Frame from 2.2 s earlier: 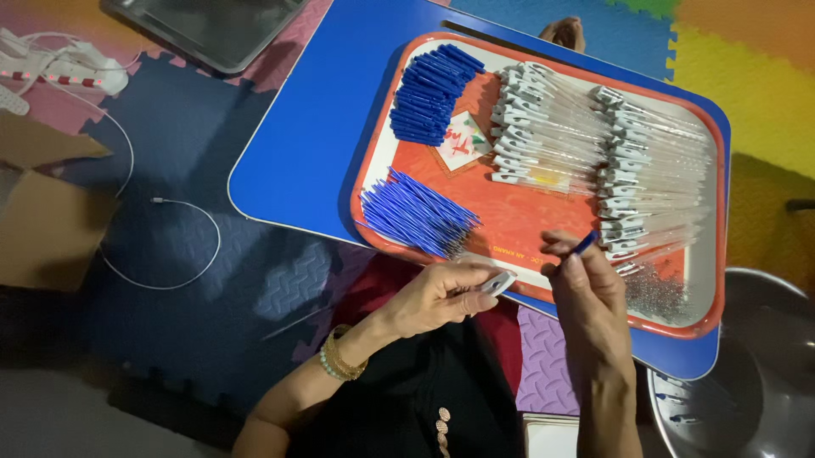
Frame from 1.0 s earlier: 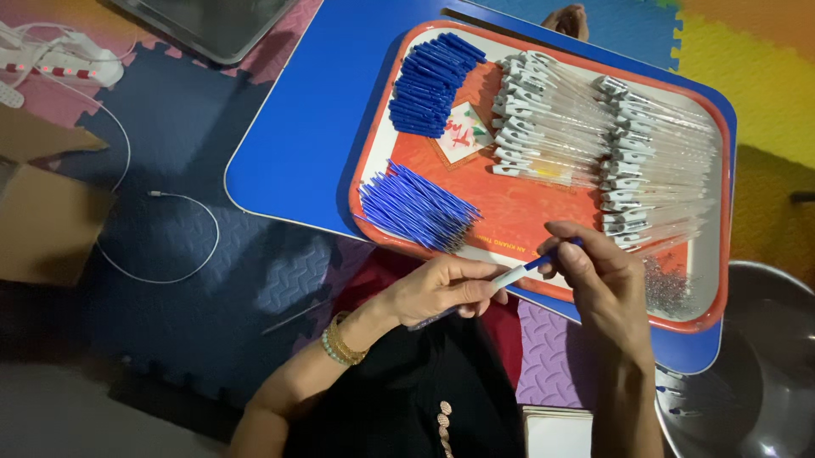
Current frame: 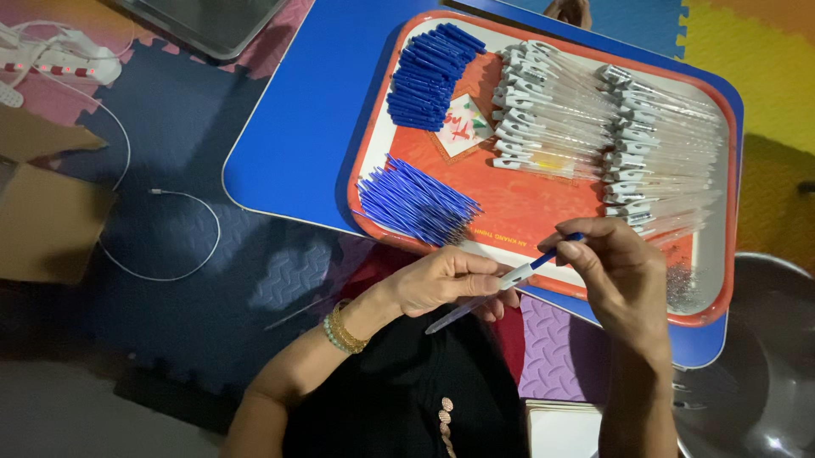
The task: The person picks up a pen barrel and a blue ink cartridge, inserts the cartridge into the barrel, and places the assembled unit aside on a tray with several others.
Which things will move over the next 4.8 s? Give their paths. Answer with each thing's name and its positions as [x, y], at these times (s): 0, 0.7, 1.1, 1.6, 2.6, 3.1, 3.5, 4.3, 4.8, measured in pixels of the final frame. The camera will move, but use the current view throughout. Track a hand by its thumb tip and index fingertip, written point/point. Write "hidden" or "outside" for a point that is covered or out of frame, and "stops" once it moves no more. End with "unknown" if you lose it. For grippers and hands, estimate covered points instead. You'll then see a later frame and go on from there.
clear pen barrel with white clip: [479, 300] [487, 298] [484, 299] [488, 297] [486, 291] [499, 285] [520, 297] hidden hidden
dark blue pen plunger: [556, 251] [551, 251] [538, 260] [540, 259] [544, 256] [554, 249] [576, 267] hidden hidden
left hand: [499, 285]/[528, 282] [506, 279]/[530, 284] [507, 277]/[529, 277] [511, 281]/[528, 293] [513, 268]/[533, 269] [520, 272]/[538, 277] [534, 300]/[550, 295] [444, 183]/[449, 175] [451, 192]/[444, 183]
right hand: [564, 248]/[562, 230] [555, 252]/[566, 236] [549, 260]/[539, 255] [547, 251]/[545, 255] [559, 266]/[548, 251] [586, 266]/[565, 246] [566, 277]/[544, 267] [795, 365]/[809, 346] [637, 295]/[629, 277]

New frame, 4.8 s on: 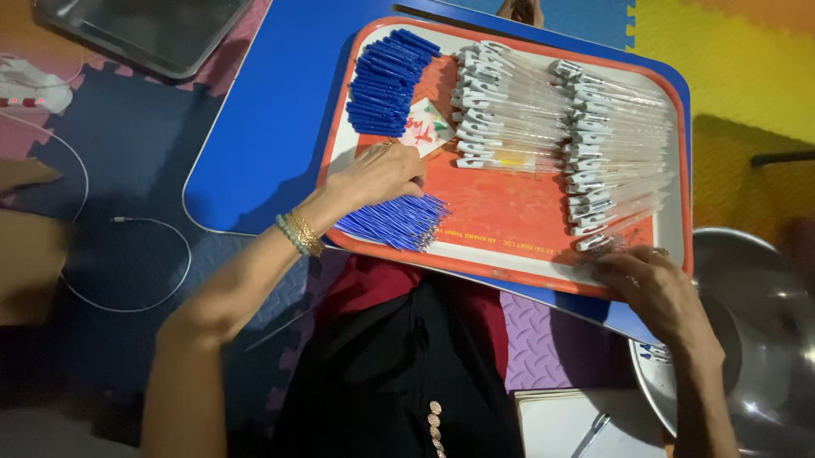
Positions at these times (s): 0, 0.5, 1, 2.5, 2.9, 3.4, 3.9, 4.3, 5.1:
thin blue ink cartridge: hidden hidden hidden [439, 179] [462, 204] [421, 155] [399, 136] [408, 131] hidden
clear pen barrel with white clip: hidden hidden hidden hidden [507, 167] [505, 165] [493, 203] [484, 218] [342, 176]
left hand: [421, 194]/[414, 187] [421, 197]/[414, 192] [428, 200]/[426, 196] [461, 195]/[470, 206] [480, 223]/[485, 228] [445, 184]/[454, 169] [428, 159]/[436, 143] [435, 157]/[442, 137] [359, 143]/[369, 107]
right hand: [609, 279]/[600, 262] [556, 252]/[563, 244] [509, 225]/[517, 213] [487, 230]/[486, 222] [476, 229]/[492, 215] [498, 180]/[502, 161] [486, 206]/[488, 196] [478, 211]/[482, 203] [400, 138]/[394, 125]

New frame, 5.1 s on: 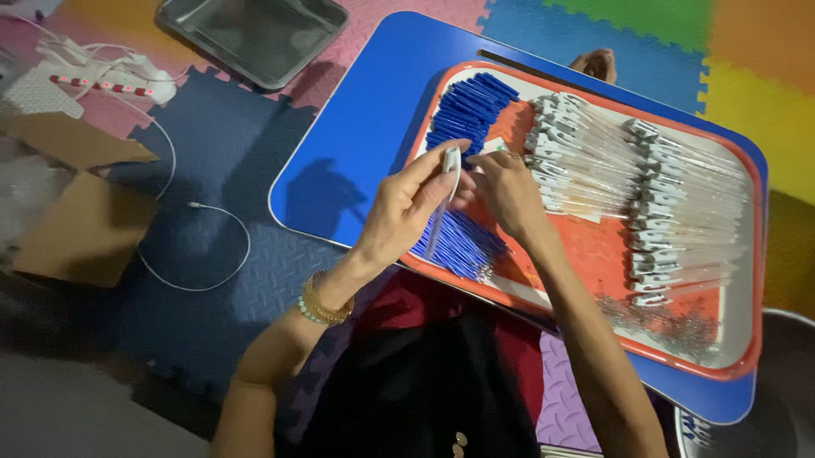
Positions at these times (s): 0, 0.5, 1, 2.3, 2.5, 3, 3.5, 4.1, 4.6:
clear pen barrel with white clip: [442, 204] [424, 242] [487, 282] [507, 310] stops
dark blue pen plunger: hidden hidden [575, 228] [575, 262] [576, 267] [576, 269] [575, 270] [586, 263] [574, 268]
left hand: [456, 176]/[468, 146] [452, 215]/[463, 188] [513, 265]/[529, 237] [524, 298]/[549, 266] [525, 298]/[552, 268] [527, 298]/[550, 281] [525, 299]/[549, 280] [521, 302]/[551, 274] [522, 301]/[551, 273]
right hand: [471, 173]/[468, 161] [466, 181]/[478, 173] [586, 222]/[587, 205] [577, 255]/[569, 240] [582, 259]/[574, 241] [573, 268]/[571, 251] [579, 268]/[566, 253] [604, 257]/[597, 233] [585, 265]/[579, 245]

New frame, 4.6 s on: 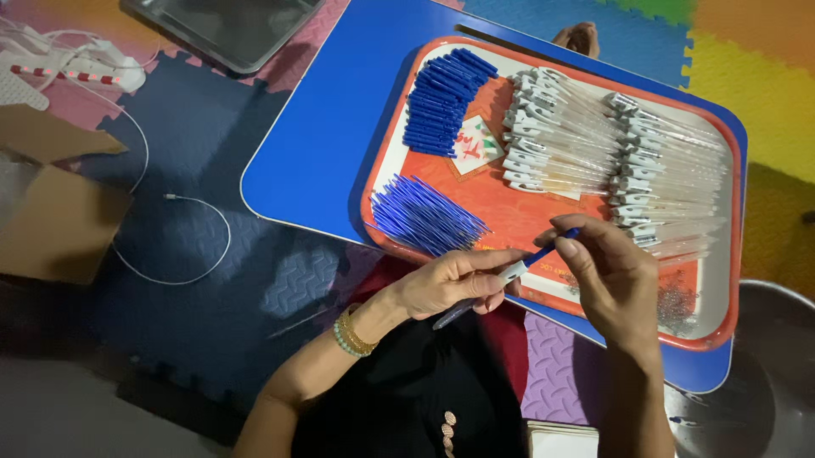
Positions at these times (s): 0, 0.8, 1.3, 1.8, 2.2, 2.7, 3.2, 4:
clear pen barrel with white clip: [480, 295] [490, 292] [505, 289] [684, 327] hidden hidden hidden hidden
thin blue ink cartridge: hidden hidden hidden hidden hidden hidden [478, 215] [485, 234]
left hand: [500, 283]/[530, 253] [513, 277]/[540, 257] [528, 274]/[555, 261] [549, 309]/[568, 277] [454, 207]/[462, 189] [456, 206]/[455, 202] [474, 211]/[476, 210] [491, 237]/[491, 234]
right hand: [562, 243]/[556, 223] [556, 250]/[576, 229] [593, 261]/[582, 236] [712, 324]/[685, 310] [759, 395]/[775, 397] [524, 277]/[533, 253] [526, 252]/[532, 246] [514, 261]/[513, 255]

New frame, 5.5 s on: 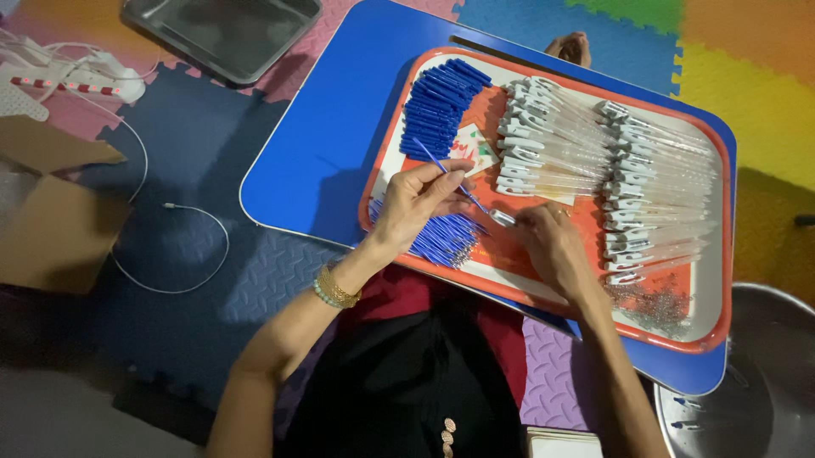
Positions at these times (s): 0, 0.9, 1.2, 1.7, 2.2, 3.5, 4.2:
clear pen barrel with white clip: [528, 229] [481, 200] [422, 189] [408, 239] [466, 286] [487, 313] [487, 304]
dark blue pen plunger: hidden hidden hidden [473, 191] [510, 289] [551, 288] [552, 291]
left hand: [461, 175]/[471, 165] [489, 209]/[488, 196] [432, 159]/[443, 153] [420, 197]/[437, 202] [510, 301]/[500, 287] [504, 323]/[528, 294] [508, 313]/[524, 293]
right hand: [518, 227]/[517, 216] [481, 214]/[493, 194] [433, 163]/[440, 154] [476, 203]/[482, 202] [520, 311]/[526, 290] [557, 288]/[568, 273] [547, 290]/[565, 285]

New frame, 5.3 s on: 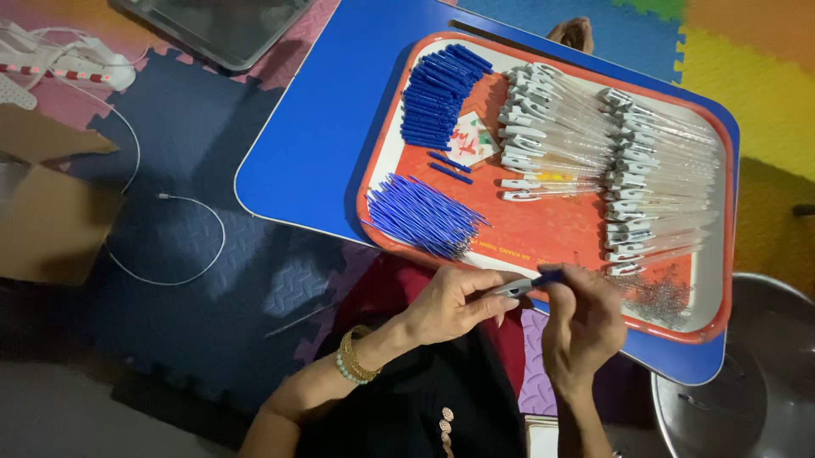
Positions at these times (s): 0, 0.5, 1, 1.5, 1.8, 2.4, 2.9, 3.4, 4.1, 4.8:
clear pen barrel with white clip: [490, 295] [516, 304] hidden hidden hidden hidden hidden hidden hidden hidden
thin blue ink cartridge: hidden hidden hidden hidden hidden [475, 212] [491, 227] [505, 239] [495, 219] [483, 197]
left hand: [513, 302]/[531, 282] [533, 310]/[554, 295] [485, 232]/[493, 212] [439, 190]/[449, 173] [467, 194]/[477, 181] [479, 220]/[479, 219] [492, 233]/[488, 235] [501, 245]/[508, 240] [513, 236]/[532, 228] [491, 194]/[502, 191]
right hand: [557, 286]/[560, 276] [586, 294]/[557, 269] [759, 365]/[749, 383] [774, 335]/[774, 331] [553, 256]/[543, 236] [515, 230]/[518, 221] [563, 279]/[571, 270] [537, 264]/[542, 251] [514, 251]/[519, 247] [516, 234]/[528, 219]

